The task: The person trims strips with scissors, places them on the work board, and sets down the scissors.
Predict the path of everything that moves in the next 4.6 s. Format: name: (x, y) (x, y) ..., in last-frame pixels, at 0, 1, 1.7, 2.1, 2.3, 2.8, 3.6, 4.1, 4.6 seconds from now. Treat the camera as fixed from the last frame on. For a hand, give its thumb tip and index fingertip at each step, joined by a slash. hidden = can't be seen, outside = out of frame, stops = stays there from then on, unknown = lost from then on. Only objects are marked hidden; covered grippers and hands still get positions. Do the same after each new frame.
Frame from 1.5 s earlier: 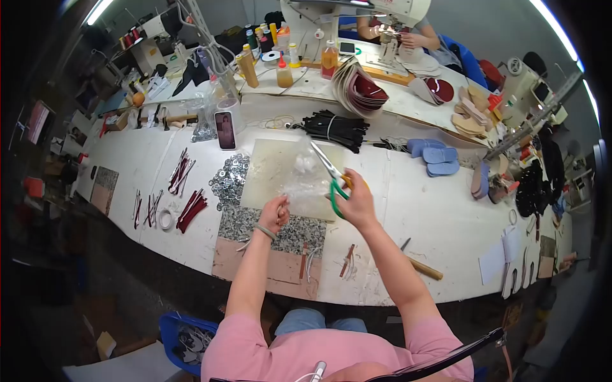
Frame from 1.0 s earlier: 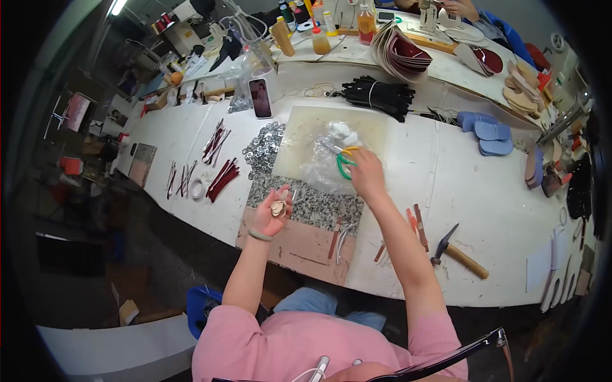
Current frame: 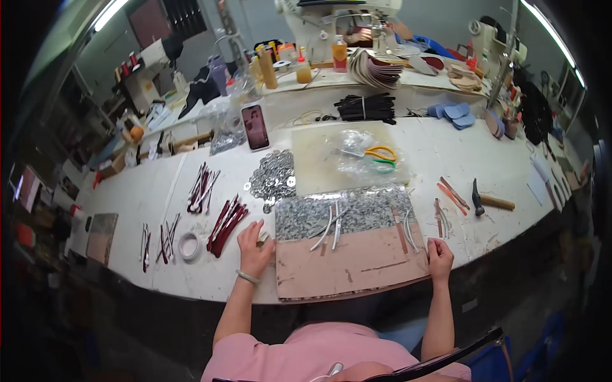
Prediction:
left hand: (271, 242)/(262, 225) (280, 353)/(281, 359) (182, 360)/(191, 340) unknown
right hand: (431, 241)/(429, 243) (434, 242)/(432, 244) (540, 287)/(532, 261) unknown

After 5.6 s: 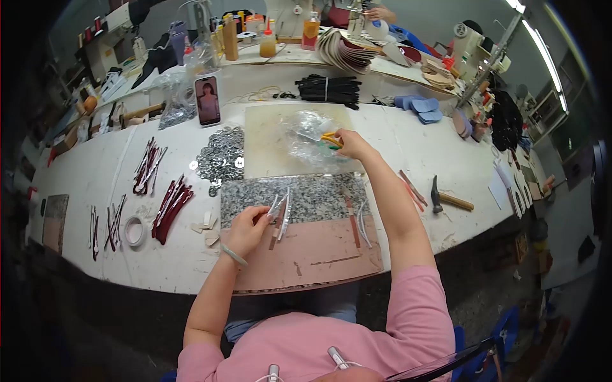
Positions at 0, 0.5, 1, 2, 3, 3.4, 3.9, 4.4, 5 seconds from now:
scissors with green and yellow handles: (321, 139) (363, 125) (357, 242) (337, 279) (338, 285) (338, 286) (349, 301) (366, 283) (355, 277)
clear plastic bag: (314, 139) (327, 138) (336, 143) stops
thin silver strip: (273, 209) (264, 219) (295, 254) (294, 311) (294, 314) (294, 313) (309, 304) (317, 308) (299, 288)
left hand: (269, 216)/(268, 212) (261, 219)/(262, 204) (288, 245)/(293, 238) (310, 284)/(315, 274) (314, 289)/(317, 287) (313, 290)/(317, 287) (327, 290)/(331, 285) (332, 302)/(334, 290) (309, 272)/(318, 261)
right hand: (337, 152)/(336, 137) (363, 143)/(366, 115) (348, 269)/(368, 227) (328, 299)/(346, 265) (327, 305)/(345, 277) (328, 305)/(346, 279) (344, 315)/(346, 302) (347, 298)/(351, 280) (335, 299)/(360, 267)

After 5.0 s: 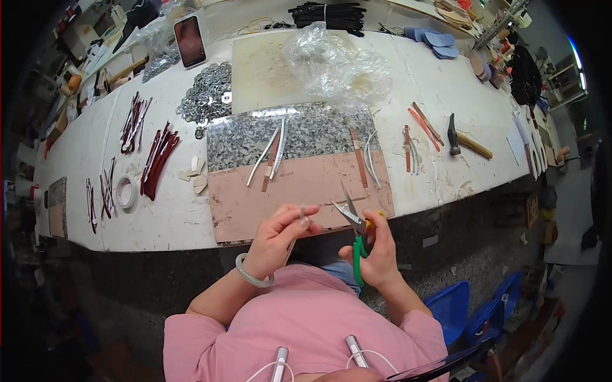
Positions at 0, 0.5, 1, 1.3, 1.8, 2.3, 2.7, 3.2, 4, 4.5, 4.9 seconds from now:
scissors with green and yellow handles: (360, 226) (346, 231) (347, 237) (345, 235) (349, 240) (349, 240) (348, 242) (357, 241) (378, 243) (376, 242) (369, 227)
thin silver strip: (294, 239) (299, 259) (300, 261) (300, 260) (301, 261) (307, 255) (306, 256) (307, 255) hidden hidden (246, 138)
thin silver strip: (263, 156) (263, 156) (263, 156) (263, 156) (263, 156) (263, 156) (263, 156) (263, 156) (263, 156) (269, 128) (326, 245)
left hand: (304, 219)/(315, 205) (316, 232)/(325, 224) (319, 238)/(324, 232) (319, 238)/(324, 234) (319, 236)/(325, 230) (324, 245)/(328, 241) (323, 247)/(326, 242) (320, 237)/(328, 231) (267, 134)/(264, 125) (271, 138)/(267, 134) (332, 228)/(340, 214)
right hand: (336, 253)/(366, 213) (330, 254)/(358, 215) (329, 258)/(356, 220) (328, 257)/(354, 221) (332, 262)/(358, 225) (333, 261)/(360, 223) (331, 262)/(356, 224) (346, 258)/(351, 236) (374, 255)/(366, 234) (363, 252)/(368, 230) (348, 251)/(383, 208)

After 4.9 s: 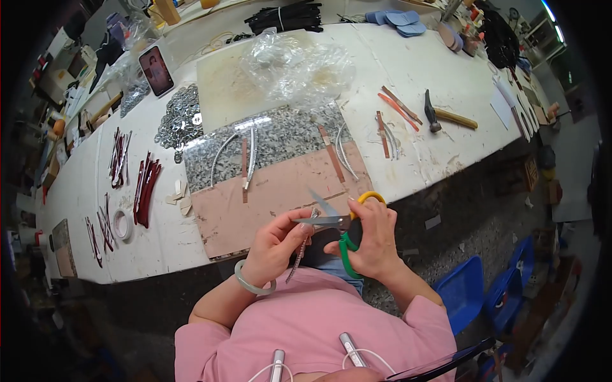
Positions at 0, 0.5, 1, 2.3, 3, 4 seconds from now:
scissors with green and yellow handles: (343, 223) (344, 230) (343, 235) (343, 251) (364, 232) (331, 229)
thin silver strip: (302, 246) (312, 246) (311, 248) (310, 249) (316, 231) (285, 250)
left hand: (304, 230)/(312, 214) (315, 245)/(321, 228) (317, 248)/(323, 232) (318, 241)/(326, 238) (292, 220)/(284, 201) (281, 235)/(295, 221)
right hand: (327, 249)/(354, 201) (326, 258)/(351, 209) (324, 262)/(347, 212) (340, 269)/(338, 248) (339, 253)/(345, 230) (314, 260)/(337, 212)

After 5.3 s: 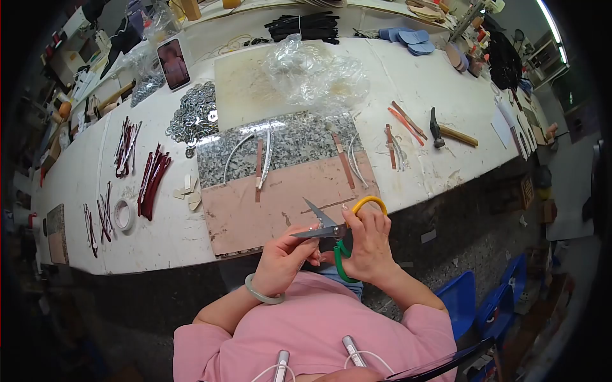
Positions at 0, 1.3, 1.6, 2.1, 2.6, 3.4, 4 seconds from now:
scissors with green and yellow handles: (339, 231) (341, 238) (341, 240) (341, 249) (371, 236) (389, 226) (394, 237)
thin silver strip: (308, 248) (309, 250) (310, 250) (316, 245) (288, 225) (236, 143) (221, 154)
thin silver strip: (267, 159) (267, 159) (267, 159) (267, 159) (267, 159) (267, 159) (274, 145)
left hand: (312, 242)/(320, 229) (314, 249)/(320, 239) (314, 251)/(321, 241) (317, 245)/(325, 235) (294, 223)/(304, 212) (236, 142)/(236, 136) (273, 161)/(273, 150)
right hand: (324, 256)/(345, 210) (324, 263)/(349, 220) (324, 265)/(350, 225) (329, 266)/(343, 240) (358, 249)/(359, 234) (371, 238)/(371, 223) (380, 247)/(380, 235)

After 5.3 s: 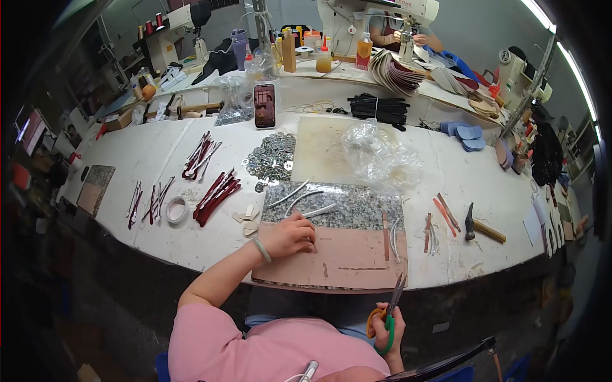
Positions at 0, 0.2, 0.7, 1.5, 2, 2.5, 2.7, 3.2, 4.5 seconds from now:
scissors with green and yellow handles: (389, 311) (392, 312) (389, 310) (401, 318) (426, 314) (409, 315) (403, 314) (393, 315) (392, 303)
thin silver strip: (319, 211) (319, 211) (319, 211) (328, 197) (330, 203) (332, 209) (330, 205) hidden (313, 214)
flat brown strip: hidden hidden (312, 188) hidden hidden hidden hidden hidden (293, 204)
left hand: (311, 250)/(311, 241) (315, 248)/(312, 241) (308, 200)/(305, 201) (323, 200)/(324, 191) (333, 213)/(332, 204) (331, 211)/(329, 205) (329, 214)/(327, 210) (330, 214)/(331, 207) (352, 275)/(364, 277)
right hand: (377, 317)/(380, 308) (378, 317)/(381, 308) (376, 316)/(380, 306) (390, 323)/(395, 315) (421, 317)/(419, 310) (412, 323)/(401, 308) (404, 322)/(394, 309) (390, 322)/(384, 308) (374, 318)/(399, 297)

